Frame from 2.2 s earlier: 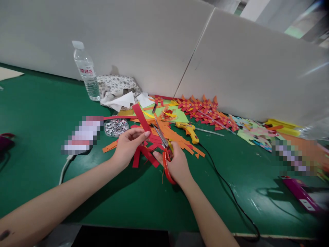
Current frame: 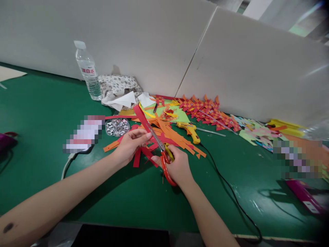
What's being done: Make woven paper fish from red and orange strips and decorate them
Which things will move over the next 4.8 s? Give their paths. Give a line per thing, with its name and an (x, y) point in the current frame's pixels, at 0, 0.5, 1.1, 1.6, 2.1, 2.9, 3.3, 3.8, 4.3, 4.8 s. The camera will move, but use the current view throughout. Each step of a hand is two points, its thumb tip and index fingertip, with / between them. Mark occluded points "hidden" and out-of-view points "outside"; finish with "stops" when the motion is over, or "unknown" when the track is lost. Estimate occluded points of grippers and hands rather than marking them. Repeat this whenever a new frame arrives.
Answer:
scissors with red and yellow handles: (163, 151) (163, 151) (164, 151) (164, 151) (165, 149) (163, 150) (164, 150) (165, 150) (167, 148) (173, 147)
folded red paper strip: (143, 119) (144, 120) (146, 123) (146, 124) (149, 125) (147, 131) (147, 131) (150, 136) (151, 137) (157, 146)
left hand: (153, 134)/(149, 135) (154, 135)/(151, 136) (157, 137)/(152, 138) (157, 139)/(153, 141) (157, 138)/(155, 135) (152, 130)/(147, 132) (151, 130)/(147, 132) (155, 134)/(150, 135) (155, 135)/(150, 137) (159, 142)/(156, 143)
right hand: (154, 155)/(169, 158) (154, 155)/(169, 158) (154, 155)/(170, 158) (154, 155)/(170, 158) (156, 153)/(171, 157) (154, 155)/(170, 157) (155, 155)/(170, 157) (156, 155)/(168, 155) (160, 152)/(170, 154) (157, 153)/(167, 150)

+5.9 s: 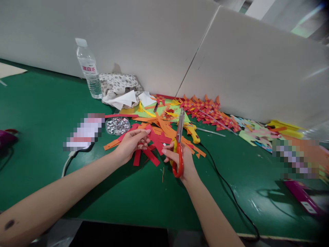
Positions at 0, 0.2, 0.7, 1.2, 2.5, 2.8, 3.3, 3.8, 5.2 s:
left hand: (153, 129)/(150, 136) (157, 135)/(153, 137) (155, 134)/(153, 138) (155, 134)/(153, 137) (158, 138)/(153, 138) (156, 135)/(151, 137) (150, 127)/(147, 132) (156, 137)/(152, 139) (157, 140)/(157, 140)
right hand: (163, 149)/(171, 146) (163, 147)/(172, 145) (163, 149)/(171, 146) (162, 150)/(171, 146) (160, 151)/(170, 147) (158, 154)/(168, 149) (158, 154)/(168, 149) (161, 152)/(170, 147) (164, 150)/(171, 148)

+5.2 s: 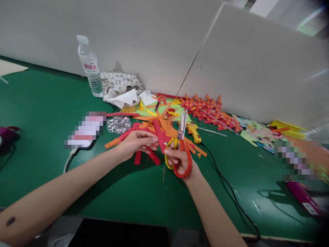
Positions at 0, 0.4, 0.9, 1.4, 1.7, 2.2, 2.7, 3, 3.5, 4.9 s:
scissors with red and yellow handles: (180, 141) (180, 142) (180, 142) (180, 142) (179, 142) (176, 143) (176, 144) (175, 139) (175, 136) (182, 144)
folded red paper strip: (160, 136) (158, 137) (158, 138) (157, 138) (157, 139) (157, 138) (155, 136) (150, 132) (143, 123) hidden
red paper strip: (153, 155) (153, 155) (153, 155) (153, 155) (153, 155) (153, 155) (153, 155) (153, 155) (153, 155) (159, 138)
left hand: (158, 139)/(158, 139) (161, 142)/(159, 143) (160, 142)/(158, 144) (158, 141)/(157, 143) (158, 137)/(156, 141) (158, 137)/(155, 138) (158, 134)/(153, 136) (152, 129)/(148, 131) (143, 126)/(142, 125) (146, 137)/(147, 132)
right hand: (165, 149)/(173, 147) (164, 149)/(172, 148) (164, 150)/(171, 148) (164, 150)/(171, 149) (163, 150)/(171, 147) (160, 152)/(171, 148) (161, 148)/(170, 148) (172, 144)/(177, 143) (177, 146)/(182, 137) (183, 146)/(182, 146)

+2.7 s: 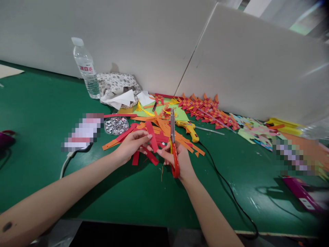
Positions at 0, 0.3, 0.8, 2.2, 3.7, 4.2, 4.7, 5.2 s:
scissors with red and yellow handles: (173, 143) (173, 139) (173, 136) (180, 144) (202, 160) stops
folded red paper strip: (152, 137) (147, 132) (141, 124) hidden (127, 131) stops
red paper strip: (151, 156) (151, 156) (151, 156) (155, 138) (157, 148) (161, 145) (161, 152) (163, 154)
left hand: (155, 135)/(151, 137) (150, 129)/(145, 131) (140, 127)/(139, 126) (143, 138)/(145, 133) (158, 137)/(153, 132) (160, 148)/(159, 140) (160, 147)/(163, 144) (163, 150)/(162, 151)
right hand: (159, 149)/(168, 147) (169, 144)/(175, 143) (175, 145)/(180, 137) (180, 146)/(180, 145) (166, 180)/(155, 169) (162, 140)/(163, 141) (161, 138)/(163, 140) (161, 138)/(165, 139)

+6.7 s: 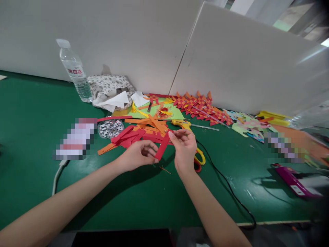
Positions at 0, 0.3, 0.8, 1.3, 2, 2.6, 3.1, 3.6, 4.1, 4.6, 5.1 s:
red paper strip: (163, 146) (164, 144) (164, 144) (165, 144) (165, 143) (164, 142) (164, 142) (156, 152) stops
left hand: (160, 162)/(158, 152) (160, 158)/(157, 151) (159, 157)/(157, 150) (160, 156)/(160, 146) (159, 155)/(159, 147) (157, 154)/(156, 149) (158, 154)/(156, 150) (161, 149)/(158, 149) (161, 149)/(158, 149) stops
right hand: (172, 130)/(180, 131) (175, 130)/(183, 130) (175, 130)/(183, 130) (175, 130)/(183, 131) (176, 130)/(185, 131) (177, 129)/(185, 131) (176, 130)/(185, 131) (163, 137)/(173, 135) (163, 137)/(173, 133) (165, 135)/(174, 132) (166, 135)/(174, 131)

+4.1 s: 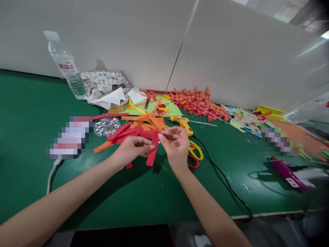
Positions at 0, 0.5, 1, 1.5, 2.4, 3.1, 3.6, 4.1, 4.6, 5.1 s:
red paper strip: (153, 149) (154, 149) (153, 149) (154, 149) (160, 143) (157, 131) (144, 129) (142, 128) (143, 128) (148, 127)
left hand: (158, 146)/(155, 146) (158, 148)/(155, 147) (158, 148)/(156, 147) (158, 146)/(156, 146) (159, 155)/(157, 153) (148, 134)/(145, 134) (139, 122)/(135, 122) (152, 136)/(144, 134) (153, 139)/(147, 133) (124, 124)/(114, 112)
right hand: (161, 133)/(170, 129) (162, 132)/(172, 128) (163, 131)/(172, 127) (170, 127)/(175, 126) (170, 127)/(180, 125) (172, 126)/(183, 125) (158, 135)/(169, 129) (154, 137)/(165, 132) (155, 136)/(164, 130) (157, 134)/(167, 130)

